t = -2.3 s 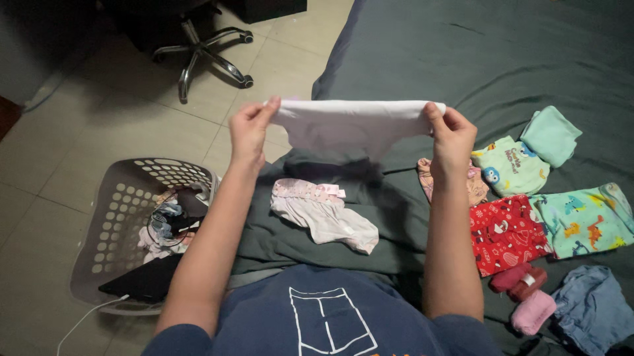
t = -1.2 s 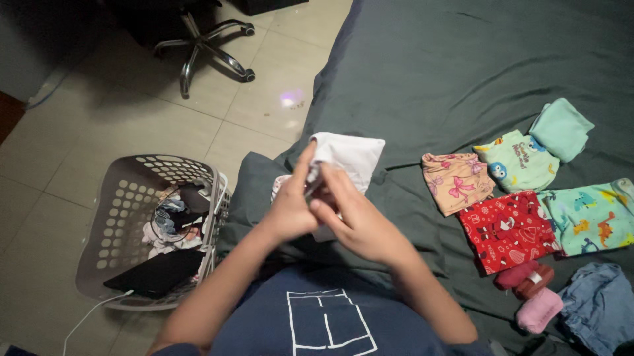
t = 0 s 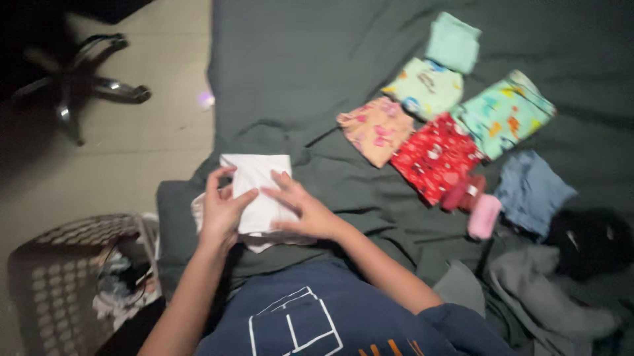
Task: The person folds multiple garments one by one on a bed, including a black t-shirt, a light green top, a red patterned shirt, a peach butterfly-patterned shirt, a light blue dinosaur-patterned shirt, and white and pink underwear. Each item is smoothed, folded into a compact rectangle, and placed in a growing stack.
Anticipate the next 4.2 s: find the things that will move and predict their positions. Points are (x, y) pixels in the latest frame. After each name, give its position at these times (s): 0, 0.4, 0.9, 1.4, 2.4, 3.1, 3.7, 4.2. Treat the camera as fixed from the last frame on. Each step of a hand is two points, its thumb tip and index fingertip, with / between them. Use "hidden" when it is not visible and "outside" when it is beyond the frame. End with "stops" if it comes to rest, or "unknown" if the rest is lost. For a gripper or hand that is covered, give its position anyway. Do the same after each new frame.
white underwear: (260, 191) (351, 164) (372, 150) outside (432, 32) stops
pale pink patterned underwear: (201, 210) (201, 210) (201, 210) (201, 210) (201, 210) (269, 211) (227, 156) (251, 187)
left hand: (255, 194)/(236, 172) (332, 169)/(337, 142) (347, 171)/(348, 135) (398, 58)/(378, 41) (264, 186)/(260, 164) (233, 223)/(223, 200) (163, 180)/(152, 171) (194, 214)/(203, 216)
right hand: (273, 223)/(269, 181) (364, 174)/(344, 163) (371, 174)/(372, 142) (444, 34)/(454, 7) (272, 158)/(272, 143) (264, 208)/(257, 188) (238, 157)/(254, 151) (223, 165)/(229, 169)

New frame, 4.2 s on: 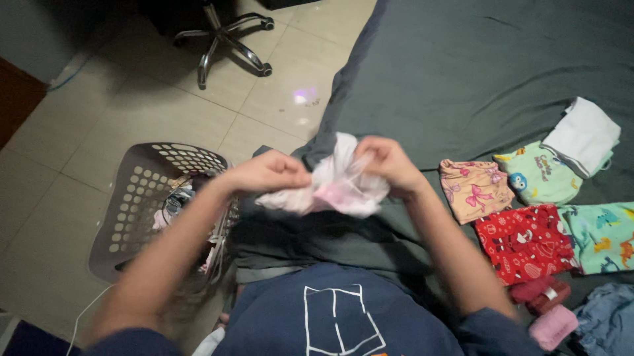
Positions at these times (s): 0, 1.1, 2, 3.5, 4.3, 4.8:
pale pink patterned underwear: (335, 185) (330, 143) (471, 222) (465, 174) hidden hidden
left hand: (309, 185)/(308, 190) (286, 149)/(310, 135) (451, 232)/(446, 224) (378, 167)/(376, 150) (231, 229)/(219, 223) (214, 224)/(202, 228)
right hand: (347, 158)/(346, 163) (364, 128)/(367, 131) (486, 229)/(496, 212) (468, 167)/(494, 152) (233, 199)/(226, 178) (227, 207)/(219, 189)

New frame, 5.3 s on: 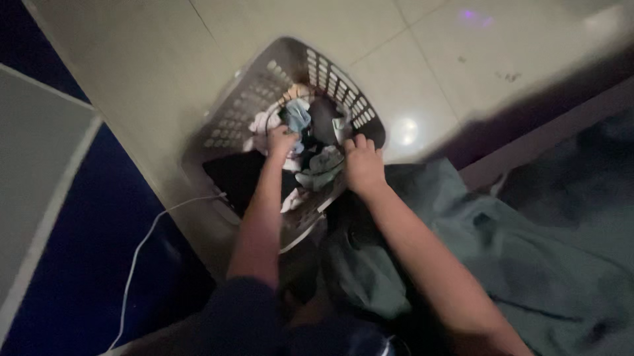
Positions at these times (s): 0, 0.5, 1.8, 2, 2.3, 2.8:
light blue underwear: (297, 118) (420, 264) (573, 319) (565, 285) (523, 278) outside
left hand: (299, 136)/(292, 131) (383, 208)/(391, 194) (464, 265)/(503, 250) (493, 250)/(528, 236) (512, 169)/(513, 155) (579, 92)/(607, 96)
right hand: (350, 159)/(348, 143) (455, 195)/(450, 202) (525, 309)/(543, 289) (509, 299)/(515, 283) (546, 351)/(563, 345) outside

